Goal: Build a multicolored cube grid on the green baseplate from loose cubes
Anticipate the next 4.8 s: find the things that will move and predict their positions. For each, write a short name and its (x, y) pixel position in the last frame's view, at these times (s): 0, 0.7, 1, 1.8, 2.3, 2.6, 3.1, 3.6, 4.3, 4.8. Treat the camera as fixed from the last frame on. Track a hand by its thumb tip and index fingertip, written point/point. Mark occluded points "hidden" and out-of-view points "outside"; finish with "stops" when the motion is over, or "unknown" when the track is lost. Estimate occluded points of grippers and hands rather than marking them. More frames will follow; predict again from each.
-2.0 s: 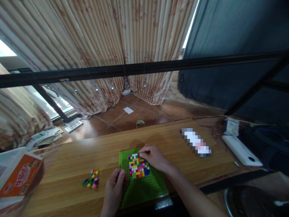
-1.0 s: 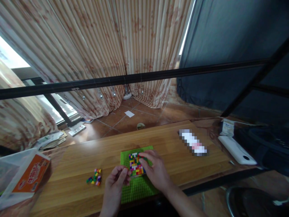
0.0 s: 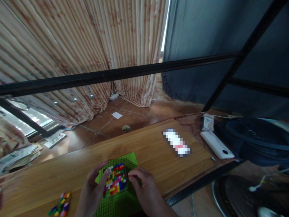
small magenta cube: hidden hidden hidden hidden hidden hidden hidden hidden (102, 216) (120, 168)
right hand: (130, 177)/(126, 180) (136, 168)/(133, 169) (123, 173)/(121, 175) (117, 171)/(120, 165) (113, 173)/(117, 166) (117, 169)/(119, 164) (138, 171)/(140, 168) (124, 187)/(127, 182) outside (121, 168)/(121, 170)

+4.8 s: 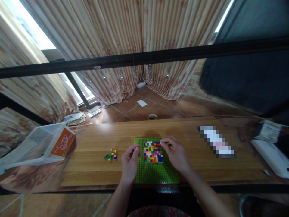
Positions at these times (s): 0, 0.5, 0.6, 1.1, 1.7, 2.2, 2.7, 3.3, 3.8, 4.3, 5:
small orange cube: hidden hidden hidden hidden hidden (151, 156) (157, 146) hidden hidden hidden hidden
left hand: (140, 148)/(141, 147) (142, 146)/(143, 144) (143, 146)/(144, 144) (142, 148)/(144, 145) (140, 149)/(139, 145) (152, 158)/(150, 148) (147, 152)/(141, 141) (151, 153)/(143, 142) stops
right hand: (162, 143)/(160, 145) (157, 142)/(155, 143) (158, 142)/(154, 142) (156, 142)/(155, 142) (163, 142)/(160, 140) (153, 156)/(150, 156) (159, 147)/(158, 146) (156, 144)/(158, 142) (155, 145)/(157, 142) (155, 139)/(152, 141) (144, 132)/(144, 136)

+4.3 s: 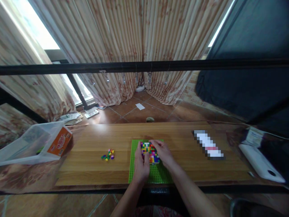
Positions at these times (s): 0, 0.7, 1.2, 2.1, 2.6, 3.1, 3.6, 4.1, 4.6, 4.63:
small purple cube: (112, 157) (112, 157) (112, 157) (118, 159) (122, 161) (135, 153) (145, 146) (154, 140) stops
left hand: (147, 153)/(141, 143) (147, 152)/(143, 143) (147, 153)/(145, 143) (104, 169)/(102, 158) (106, 166)/(104, 158) (135, 156)/(134, 148) (150, 140)/(153, 136) (155, 141)/(155, 139) (154, 141)/(158, 142) (154, 141)/(158, 142)
right hand: (152, 140)/(149, 142) (142, 133)/(142, 137) (136, 135)/(139, 138) (112, 159)/(113, 158) (124, 160)/(121, 161) (162, 145)/(160, 142) (156, 143)/(152, 136) (156, 143)/(152, 133) stops

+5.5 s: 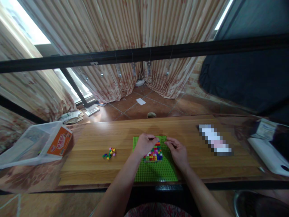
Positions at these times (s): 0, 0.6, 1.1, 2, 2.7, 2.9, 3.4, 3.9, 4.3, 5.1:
small yellow cube: (114, 149) (114, 149) (114, 152) hidden hidden (152, 167) (159, 165) hidden hidden hidden
left hand: (158, 139)/(156, 146) (145, 142)/(147, 139) (113, 154)/(118, 151) (114, 150)/(115, 150) (146, 165)/(146, 168) (151, 167)/(152, 173) (157, 164)/(161, 173) (141, 153)/(139, 147) (146, 158)/(143, 147) (146, 159)/(143, 148)
right hand: (167, 142)/(166, 139) (167, 145)/(166, 142) (167, 145)/(166, 142) (166, 145)/(165, 142) (158, 161)/(152, 157) (153, 172)/(148, 169) (162, 167)/(157, 165) (162, 141)/(160, 142) (160, 141)/(157, 142) (159, 141)/(156, 142)

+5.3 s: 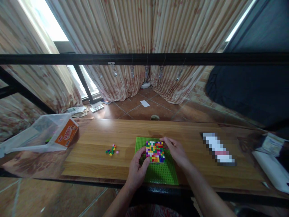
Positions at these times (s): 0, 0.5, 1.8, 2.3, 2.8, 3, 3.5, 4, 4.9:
small light pink cube: (117, 152) (117, 152) (117, 152) (116, 154) (134, 149) (141, 148) (161, 143) (162, 143) hidden
right hand: (164, 139)/(159, 141) (159, 139)/(156, 143) (131, 148)/(129, 148) (117, 154)/(116, 155) (145, 157)/(141, 158) (167, 149)/(164, 147) (162, 145)/(159, 144) stops

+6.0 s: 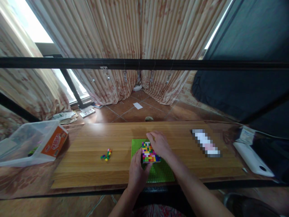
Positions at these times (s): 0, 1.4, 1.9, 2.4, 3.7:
right hand: (147, 134)/(146, 139) (113, 152)/(107, 155) (111, 150)/(110, 155) (135, 154)/(131, 155) (158, 142)/(157, 141)

